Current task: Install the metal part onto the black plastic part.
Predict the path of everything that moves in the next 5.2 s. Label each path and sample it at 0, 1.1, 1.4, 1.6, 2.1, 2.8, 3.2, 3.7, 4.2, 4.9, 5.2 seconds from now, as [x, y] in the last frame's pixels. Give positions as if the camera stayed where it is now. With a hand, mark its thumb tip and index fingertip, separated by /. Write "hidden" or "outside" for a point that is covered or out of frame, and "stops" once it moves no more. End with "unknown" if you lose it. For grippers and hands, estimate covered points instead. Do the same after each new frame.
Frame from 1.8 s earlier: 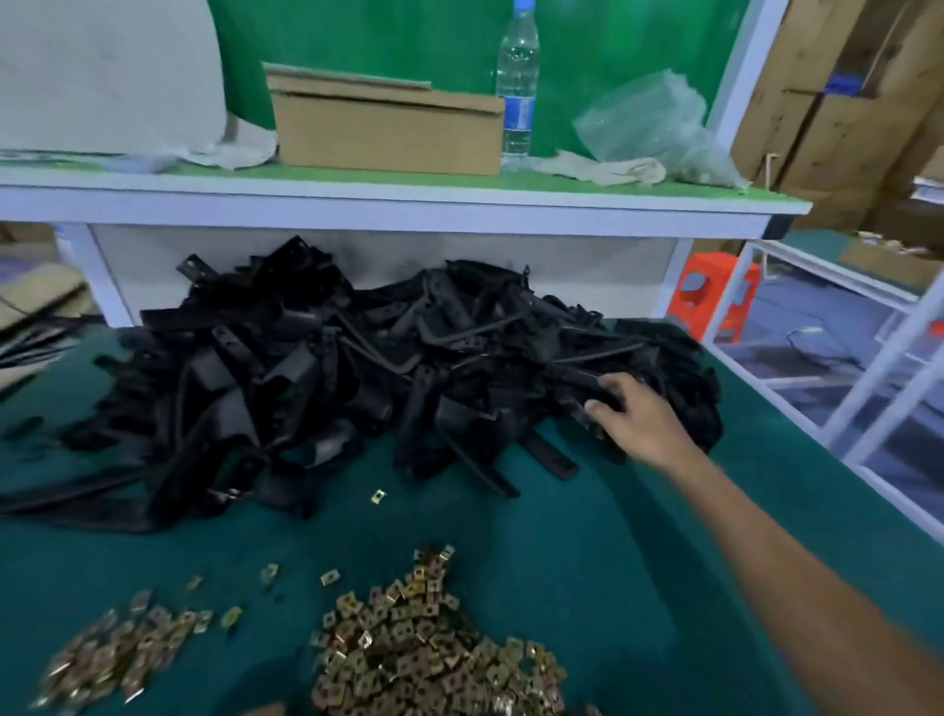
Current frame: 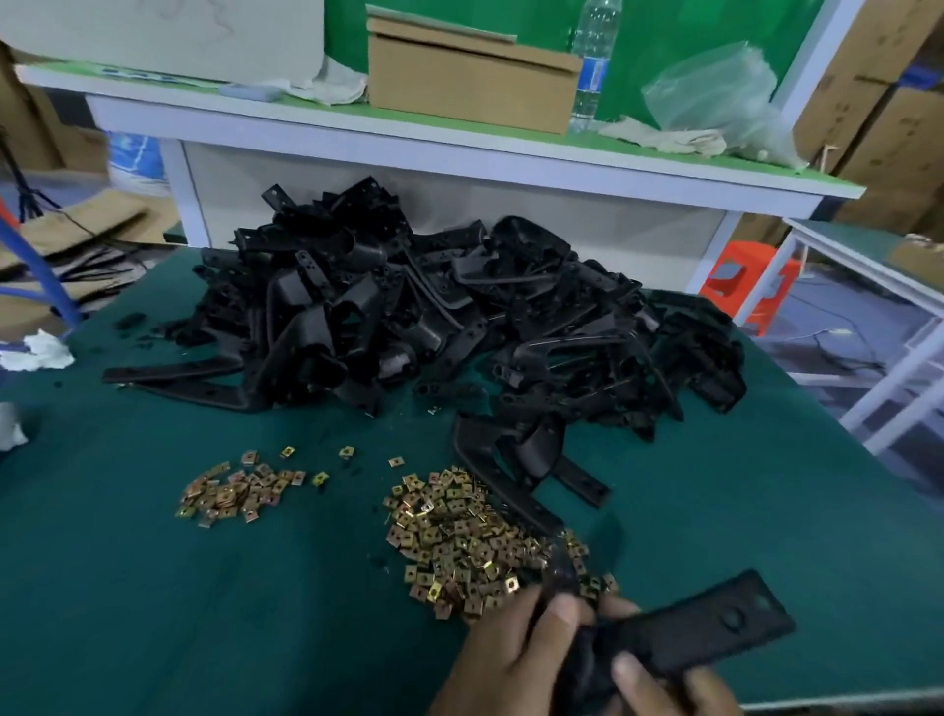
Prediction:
black plastic bracket: [649, 638] [684, 581] [668, 557] [666, 554] [666, 555] [667, 558] [649, 545] [637, 548] [629, 550] stops
black plastic bracket: [491, 465] [476, 459] [457, 436] [455, 442] [405, 399] [366, 386] stops
brass metal clip: hidden hidden hidden hidden hidden hidden [515, 488] [557, 523] [571, 553] [552, 562] [557, 567]
left hand: [627, 646]/[620, 645] [459, 430]/[461, 409] [496, 467]/[478, 427] [473, 460]/[462, 442] [425, 431]/[440, 394] [492, 470]/[500, 459] [516, 490]/[526, 484] [554, 535]/[560, 524] [556, 553]/[570, 554] [549, 561]/[545, 557] [564, 567]/[547, 554]
right hand: [624, 631]/[627, 620] [668, 571]/[633, 547] [658, 548]/[618, 526] [655, 551]/[613, 527] [655, 550]/[617, 535] [656, 554]/[620, 525] [633, 546]/[601, 522] [603, 559]/[582, 544] [596, 557]/[585, 543] [589, 552]/[577, 524] [587, 550]/[582, 525]

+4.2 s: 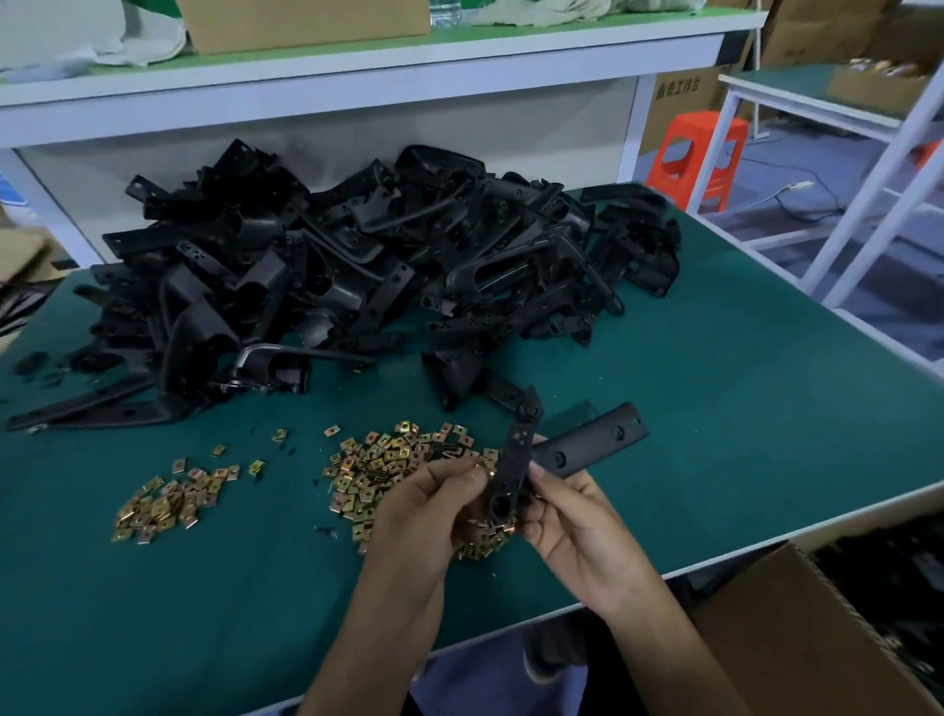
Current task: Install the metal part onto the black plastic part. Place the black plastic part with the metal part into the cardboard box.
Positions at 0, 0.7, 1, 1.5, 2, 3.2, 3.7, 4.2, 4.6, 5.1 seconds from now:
black plastic bracket: [553, 455] [548, 455] [553, 455] [558, 453] [553, 456] [533, 464] [735, 513] hidden hidden hidden
black plastic bracket: [469, 378] [469, 378] [469, 378] [469, 378] [469, 378] [469, 378] [469, 378] [469, 378] [462, 376] [516, 429]
brass metal clip: [488, 474] [478, 486] [484, 490] [485, 466] [494, 479] [472, 514] [671, 542] hidden hidden hidden
brass metal clip: hidden hidden hidden hidden [459, 428] [467, 446] [683, 491] hidden hidden hidden
left hand: [476, 478]/[485, 475] [476, 486]/[470, 484] [489, 489]/[473, 480] [419, 423]/[417, 397] [459, 436]/[464, 422] [479, 462]/[479, 436] unknown
right hand: [522, 471]/[511, 460] [516, 467]/[508, 443] [515, 466]/[512, 443] [523, 465]/[517, 435] [518, 464]/[502, 446] [499, 476]/[487, 473] [716, 522]/[726, 524] [728, 460]/[725, 446] [453, 362]/[487, 388] [526, 443]/[513, 428]

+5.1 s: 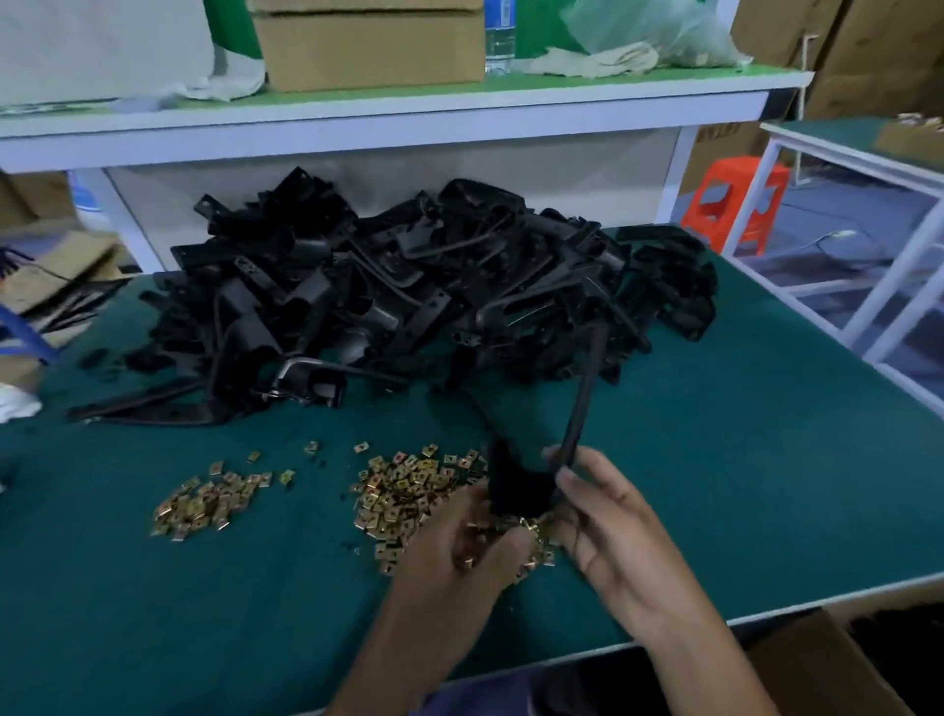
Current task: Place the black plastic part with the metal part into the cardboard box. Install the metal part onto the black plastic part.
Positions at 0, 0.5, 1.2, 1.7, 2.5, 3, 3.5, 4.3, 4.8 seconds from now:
black plastic bracket: [546, 465] [611, 512] [599, 504] [606, 504] [611, 506] [609, 509] [609, 504] [607, 507] [619, 503]
brass metal clip: hidden hidden hidden hidden [538, 528] [541, 524] [549, 524] [551, 519] [553, 512]
left hand: [524, 526]/[517, 484] [445, 473]/[466, 428] [465, 444]/[465, 441] [472, 459]/[467, 453] [525, 532]/[530, 520] [532, 531]/[531, 518] [553, 528]/[550, 520] [566, 515]/[538, 535] [484, 469]/[476, 457]
right hand: [554, 479]/[542, 463] [607, 479]/[567, 457] [571, 495]/[557, 449] [564, 505]/[555, 458] [571, 494]/[556, 452] [566, 498]/[555, 455] [568, 500]/[563, 448] [566, 495]/[566, 446] [586, 485]/[557, 459]

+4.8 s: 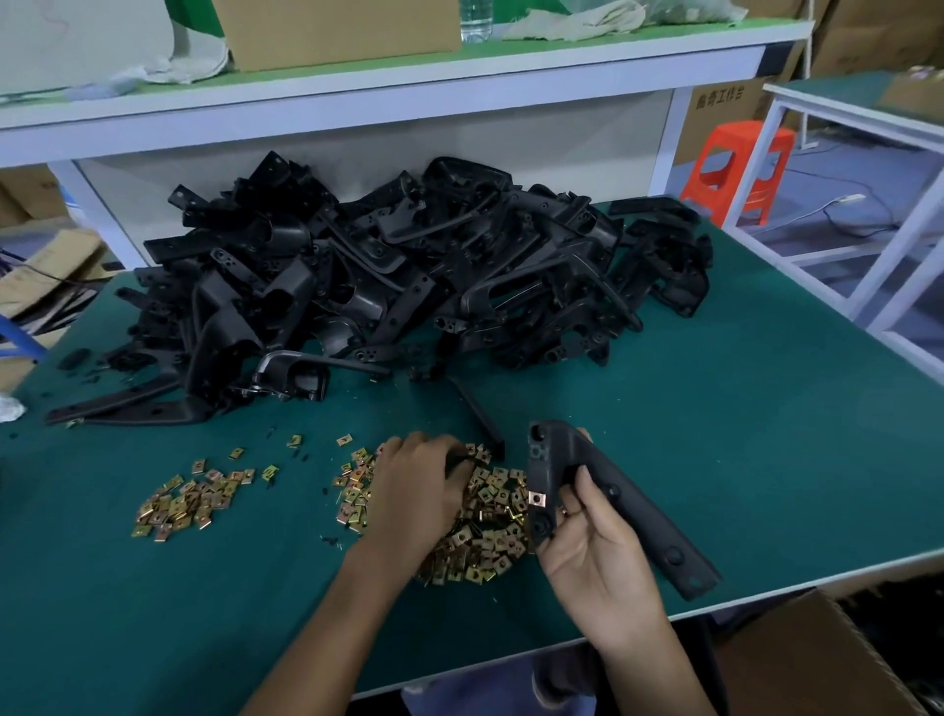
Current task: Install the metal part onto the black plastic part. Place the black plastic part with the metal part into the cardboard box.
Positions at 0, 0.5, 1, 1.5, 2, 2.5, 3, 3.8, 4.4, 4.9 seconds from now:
black plastic bracket: [603, 489] [600, 487] [597, 489] [596, 488] [592, 488] [572, 488] [727, 557] hidden hidden hidden
black plastic bracket: [462, 394] [462, 394] [462, 394] [462, 394] [462, 394] [462, 394] [465, 397] [471, 401] [528, 552] [615, 501]
brass metal clip: [537, 499] [534, 503] [535, 509] [530, 507] [522, 507] [580, 544] [647, 586] hidden hidden hidden
brass metal clip: hidden [467, 436] [507, 451] [511, 456] [507, 455] [487, 459] [632, 522] hidden hidden hidden
left hand: [468, 457]/[461, 444] [461, 442]/[478, 425] [501, 458]/[516, 460] [505, 461]/[520, 461] [500, 459]/[520, 460] [510, 460]/[499, 464] unknown
right hand: [570, 471]/[541, 444] [565, 471]/[537, 447] [558, 471]/[531, 446] [556, 472]/[525, 450] [550, 470]/[535, 436] [531, 485]/[521, 453] [680, 538]/[653, 533] [453, 414]/[478, 394] [599, 569]/[581, 493] [621, 464]/[585, 456]

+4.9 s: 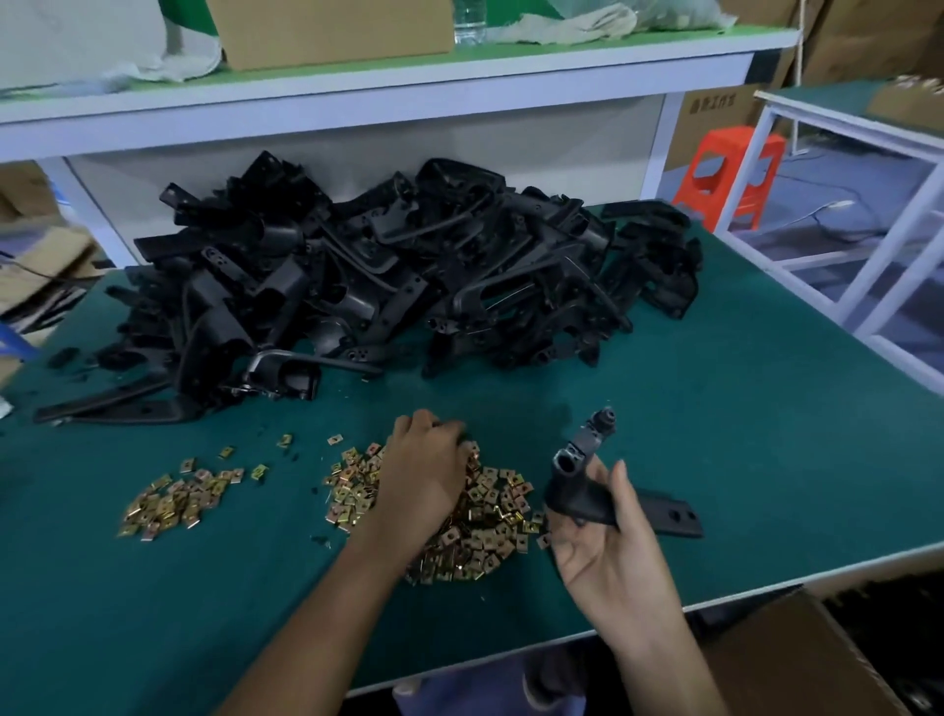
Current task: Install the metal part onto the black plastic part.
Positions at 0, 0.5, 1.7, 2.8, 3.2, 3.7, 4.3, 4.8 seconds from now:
black plastic bracket: [602, 499] [589, 496] [558, 504] [551, 504] [563, 498] [559, 503] [556, 507] [596, 525]
brass metal clip: hidden hidden [471, 479] [478, 503] [496, 494] [494, 504] [481, 515] [507, 540]
brass metal clip: hidden hidden hidden hidden hidden [485, 452] [491, 462] [526, 486]
left hand: [467, 436]/[463, 425] [487, 448]/[467, 461] [464, 485]/[474, 478] [479, 466]/[488, 478] [461, 444]/[460, 439] [496, 443]/[492, 462] [495, 445]/[496, 479] [460, 465]/[468, 479]
right hand: [608, 462]/[573, 455] [571, 467]/[549, 451] [520, 500]/[505, 470] [509, 501]/[517, 492] [521, 497]/[525, 486] [520, 500]/[522, 488] [512, 506]/[513, 494] [548, 527]/[552, 510]

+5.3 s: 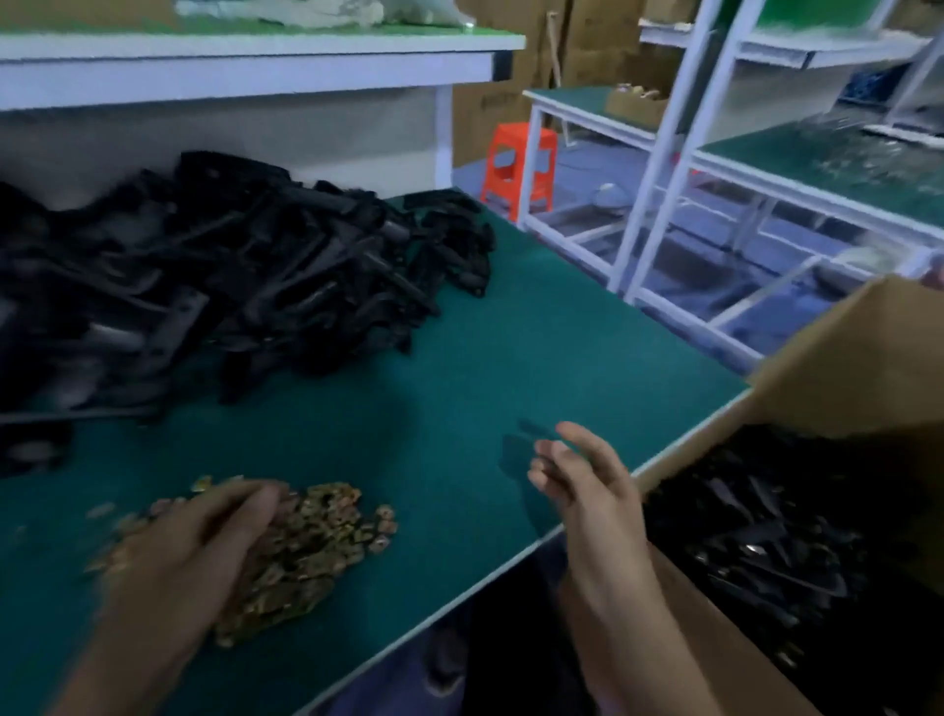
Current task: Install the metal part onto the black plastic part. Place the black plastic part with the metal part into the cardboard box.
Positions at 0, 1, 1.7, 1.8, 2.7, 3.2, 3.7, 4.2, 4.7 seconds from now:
black plastic bracket: hidden [239, 359] [434, 467] [434, 466] [410, 475] [408, 481] [419, 478] [444, 464] [421, 477]
brass metal clip: hidden hidden hidden hidden [257, 492] [326, 513] [368, 512] [413, 477] [373, 508]
left hand: [271, 493]/[280, 484] [164, 367]/[163, 432] [332, 493]/[317, 480] [342, 491]/[328, 472] [244, 504]/[249, 485] [325, 524]/[333, 521] [360, 514]/[372, 525] [342, 473]/[333, 474] [306, 492]/[322, 459]
right hand: [553, 452]/[553, 434] [317, 489]/[331, 461] [417, 438]/[388, 441] [417, 437]/[390, 440] [361, 472]/[360, 441] [359, 485]/[355, 441] [373, 475]/[370, 439] [409, 455]/[408, 417] [376, 474]/[370, 433]

